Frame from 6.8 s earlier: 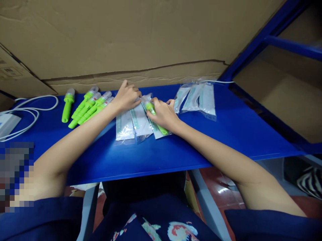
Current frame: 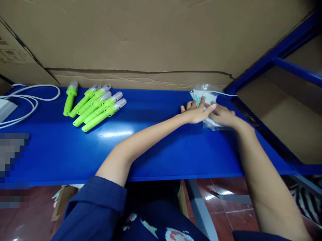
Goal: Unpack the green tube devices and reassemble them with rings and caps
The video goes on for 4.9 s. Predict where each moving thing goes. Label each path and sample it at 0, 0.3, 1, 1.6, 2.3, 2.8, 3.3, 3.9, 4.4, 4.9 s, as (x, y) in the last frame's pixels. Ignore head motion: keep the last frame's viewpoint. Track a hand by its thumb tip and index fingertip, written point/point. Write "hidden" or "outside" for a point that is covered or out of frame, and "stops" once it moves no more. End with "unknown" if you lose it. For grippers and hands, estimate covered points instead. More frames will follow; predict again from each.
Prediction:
green tube device: (104, 116) (104, 116) (108, 112) (112, 114) (117, 113) (110, 113) (112, 113) (87, 99) (98, 101) (103, 106)
clear plastic cap: (121, 103) (121, 103) (122, 104) (127, 106) (135, 108) (134, 103) (135, 106) (132, 112) (170, 94) (140, 83)
small white light insert: hidden hidden hidden hidden hidden hidden hidden (126, 110) (162, 94) (132, 88)
left hand: (215, 106)/(203, 98) (188, 116)/(183, 104) (111, 117)/(109, 111) (114, 117)/(112, 113) (117, 116)/(116, 109) (116, 113)/(113, 121) (115, 113)/(114, 113) (102, 96)/(109, 97) (109, 102)/(108, 96) (113, 106)/(112, 100)
right hand: (206, 109)/(206, 102) (205, 109)/(207, 103) (146, 106)/(143, 101) (200, 108)/(222, 97) (146, 98)/(150, 101) (121, 114)/(127, 105) (127, 103)/(133, 102) (133, 112)/(129, 111) (164, 95)/(166, 92) (136, 90)/(137, 83)

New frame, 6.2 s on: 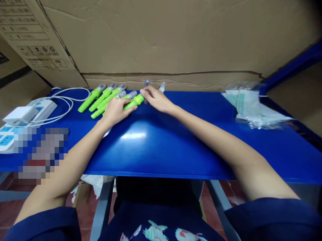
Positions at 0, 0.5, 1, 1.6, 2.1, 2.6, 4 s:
green tube device: (132, 104) (179, 109) (204, 101) (234, 106) stops
green tube device: (125, 98) (123, 103) (121, 104) (140, 111) (145, 114) (139, 113) (129, 90)
clear plastic cap: (132, 94) (133, 96) (129, 96) (157, 106) (163, 110) (161, 109) (158, 106)
left hand: (137, 107)/(132, 106) (132, 104)/(131, 101) (123, 109)/(122, 102) (144, 112)/(137, 119) (152, 115)/(140, 121) (143, 115)/(137, 113) (131, 91)/(129, 85)
right hand: (139, 91)/(140, 94) (177, 91)/(180, 102) (192, 79)/(198, 87) (149, 96)/(159, 109) (160, 101)/(164, 112) (159, 109)/(160, 105) (160, 114)/(154, 99)

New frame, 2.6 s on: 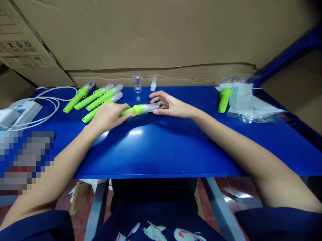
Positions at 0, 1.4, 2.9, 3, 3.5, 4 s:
green tube device: (128, 112) (111, 89) (117, 101) (121, 102) (186, 100) (213, 100)
green tube device: (102, 108) (102, 108) (102, 108) (102, 108) (105, 104) (129, 111)
clear plastic cap: (152, 107) (149, 104) (137, 86) stops
clear plastic cap: (118, 96) hidden hidden hidden (118, 97) (147, 106)
small white light insert: hidden (146, 104) (162, 85) stops
left hand: (133, 114)/(128, 112) (117, 90)/(115, 82) (127, 96)/(121, 105) (130, 96)/(125, 104) (114, 103)/(112, 98) (134, 114)/(136, 105)
right hand: (149, 107)/(151, 103) (150, 112)/(144, 97) (126, 87)/(126, 89) (125, 94)/(124, 101) (181, 102)/(186, 99) (162, 97)/(163, 105)

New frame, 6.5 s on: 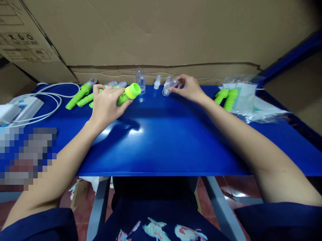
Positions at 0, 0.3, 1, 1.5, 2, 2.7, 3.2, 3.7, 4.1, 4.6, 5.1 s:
green tube device: (122, 98) (121, 99) (121, 99) (121, 101) (120, 100) (121, 101) (121, 102) (166, 106) (183, 102) (209, 96) (209, 96)
green tube device: (110, 92) (110, 92) (110, 92) (110, 92) (110, 92) (110, 92) (110, 92) (110, 92) (110, 96) (109, 90) (138, 107)
clear plastic cap: (170, 87) (161, 88) (151, 88) (166, 91) (165, 83) (151, 90) (146, 79) stops
clear plastic cap: (122, 85) (122, 85) (122, 85) (122, 85) (122, 85) (122, 85) (122, 85) (122, 85) (120, 86) (120, 73) (157, 100)
small white light insert: (167, 91) (162, 92) (152, 89) (168, 94) (163, 87) hidden hidden (163, 86) stops
left hand: (130, 99)/(126, 97) (130, 100)/(127, 98) (131, 100)/(127, 100) (131, 102)/(128, 102) (129, 102)/(123, 104) (130, 104)/(124, 106) (133, 105)/(128, 99) (129, 102)/(127, 95) (112, 102)/(108, 95) (115, 95)/(111, 91) (139, 111)/(139, 108)
right hand: (169, 90)/(171, 84) (163, 86)/(165, 84) (149, 95)/(153, 87) (165, 101)/(167, 95) (161, 93)/(165, 89) (148, 97)/(150, 91) (145, 88)/(143, 88) (173, 102)/(175, 102) unknown

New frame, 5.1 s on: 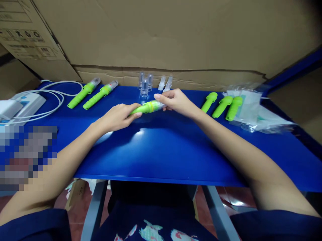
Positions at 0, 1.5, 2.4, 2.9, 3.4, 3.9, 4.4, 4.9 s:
green tube device: (141, 110) (123, 83) (121, 84) (123, 85) (129, 88) (138, 93) (199, 101) (203, 103)
green tube device: (100, 96) (100, 96) (100, 96) (100, 96) (100, 96) (100, 96) (99, 90) (95, 89)
clear plastic cap: (160, 104) (157, 101) (179, 84) (178, 79) (151, 91) stops
small white light insert: hidden (156, 100) (174, 89) hidden hidden hidden (173, 87) (173, 87)
left hand: (141, 113)/(141, 110) (126, 83)/(111, 76) (123, 83)/(110, 77) (127, 83)/(113, 79) (127, 85)/(119, 83) (128, 91)/(122, 83) (108, 95)/(105, 89) (103, 95)/(93, 89)
right hand: (151, 96)/(163, 107) (158, 112)/(156, 104) (174, 85)/(178, 83) (158, 94)/(156, 86) (147, 87)/(154, 73) (147, 100)/(150, 95) (198, 85)/(205, 95) (206, 80)/(210, 87)

